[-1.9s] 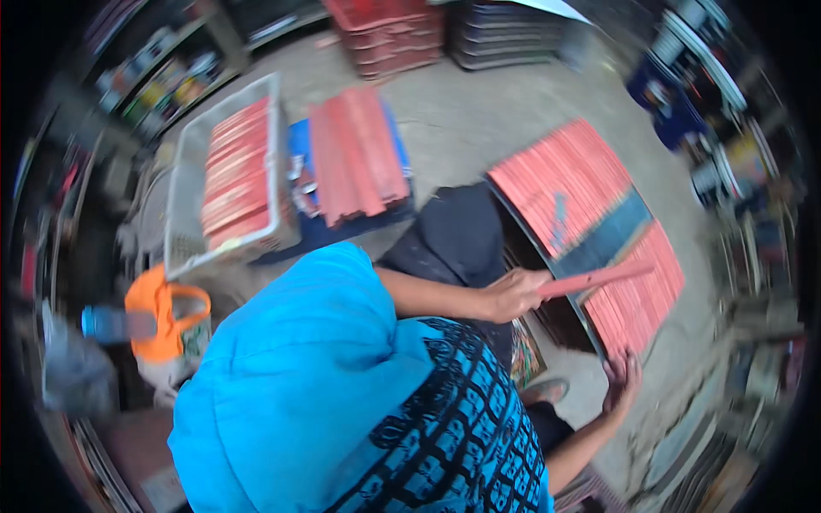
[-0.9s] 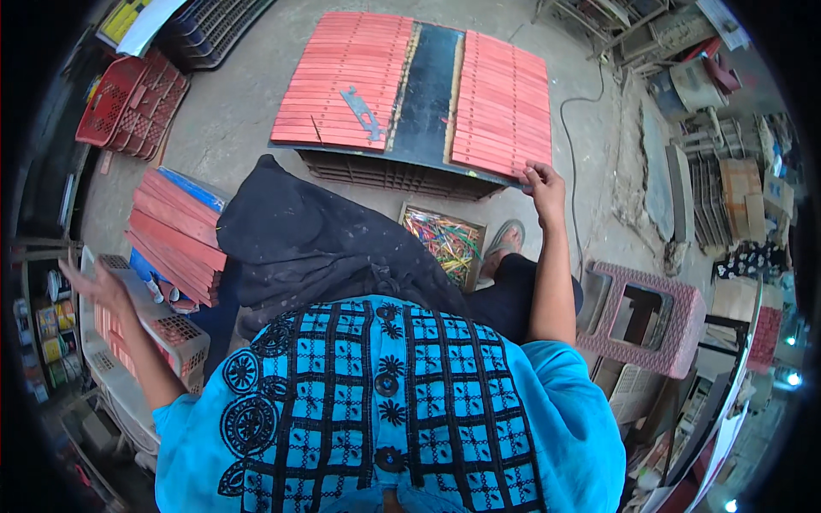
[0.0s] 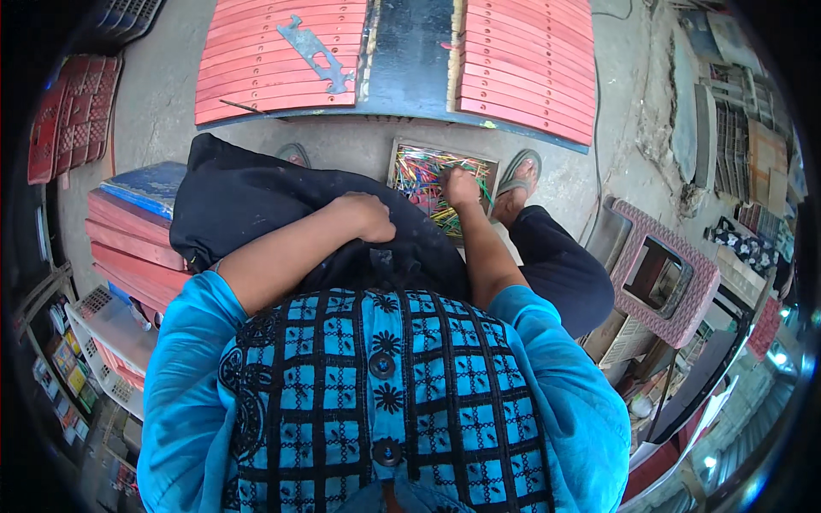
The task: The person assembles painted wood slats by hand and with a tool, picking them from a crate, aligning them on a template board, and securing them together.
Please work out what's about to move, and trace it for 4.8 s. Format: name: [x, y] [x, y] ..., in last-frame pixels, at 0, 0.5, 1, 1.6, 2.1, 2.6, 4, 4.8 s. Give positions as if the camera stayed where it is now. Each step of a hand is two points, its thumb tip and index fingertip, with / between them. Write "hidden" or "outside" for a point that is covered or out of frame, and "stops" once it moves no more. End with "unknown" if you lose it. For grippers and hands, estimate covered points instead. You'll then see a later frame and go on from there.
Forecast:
thin orange stick: hidden hidden [430, 141] [182, 122] [169, 151] [183, 128] [522, 94] hidden
flat grey metal tool: [314, 54] [314, 54] [314, 54] [316, 41] [310, 40] [323, 32] [588, 102] [586, 101]
left hand: [392, 228]/[372, 223] [404, 209]/[385, 207] [429, 162]/[440, 168] [137, 162]/[159, 144] [133, 184]/[152, 164] [155, 154]/[188, 127] [524, 102]/[525, 94] [531, 121]/[532, 117]
right hand: [449, 179]/[451, 179] [445, 175]/[450, 180] [443, 186]/[437, 184] [334, 68]/[350, 51] [341, 51]/[349, 40] [351, 46]/[359, 41] [564, 124]/[564, 126] [565, 125]/[565, 123]

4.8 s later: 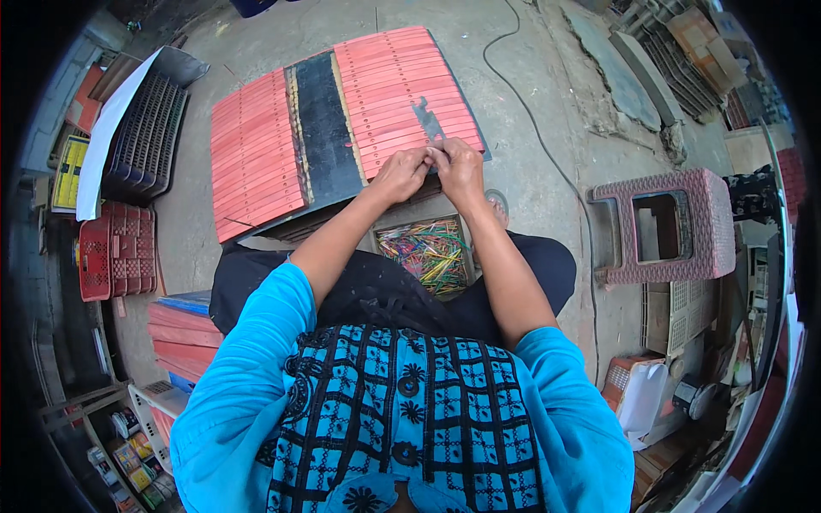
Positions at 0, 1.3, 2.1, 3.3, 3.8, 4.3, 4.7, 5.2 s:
flat grey metal tool: [430, 123] [441, 149] [443, 154] [447, 212] hidden hidden hidden hidden
left hand: [425, 164]/[428, 160] [429, 164]/[429, 160] [428, 166]/[429, 159] [386, 181]/[383, 162] [359, 172]/[347, 153] [367, 159]/[354, 140] [390, 159]/[365, 140] [392, 161]/[364, 139]
right hand: [434, 149]/[433, 148] [484, 144]/[477, 151] [490, 139]/[487, 151] [486, 201]/[482, 209] [485, 164]/[492, 168] [485, 116]/[475, 117] [471, 128]/[476, 115] [462, 126]/[470, 106]

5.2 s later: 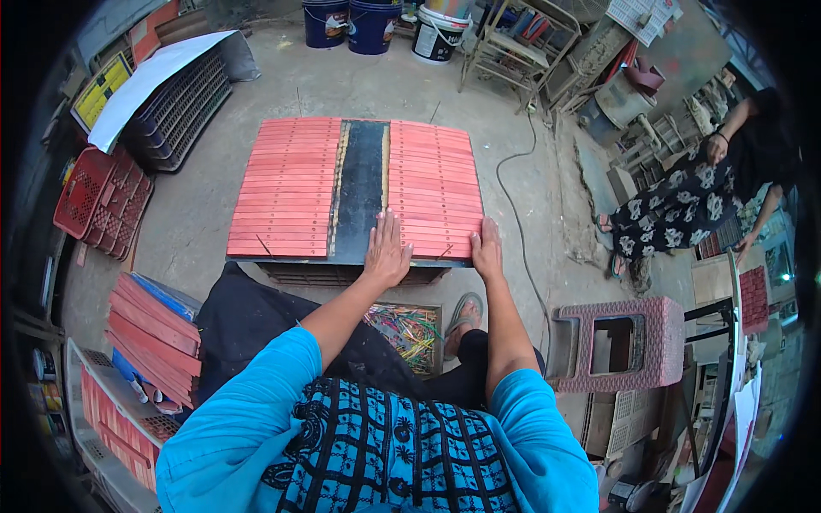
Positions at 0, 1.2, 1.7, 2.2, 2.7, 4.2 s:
left hand: [409, 245]/[392, 217] [372, 279]/[382, 268] [378, 293]/[385, 278] [382, 336]/[384, 326] [390, 329]/[385, 331] [223, 190]/[235, 213]
right hand: [473, 233]/[484, 217] [436, 124]/[439, 125] [455, 126]/[463, 122] [524, 227]/[531, 225] [514, 216]/[519, 213] [486, 224]/[482, 217]

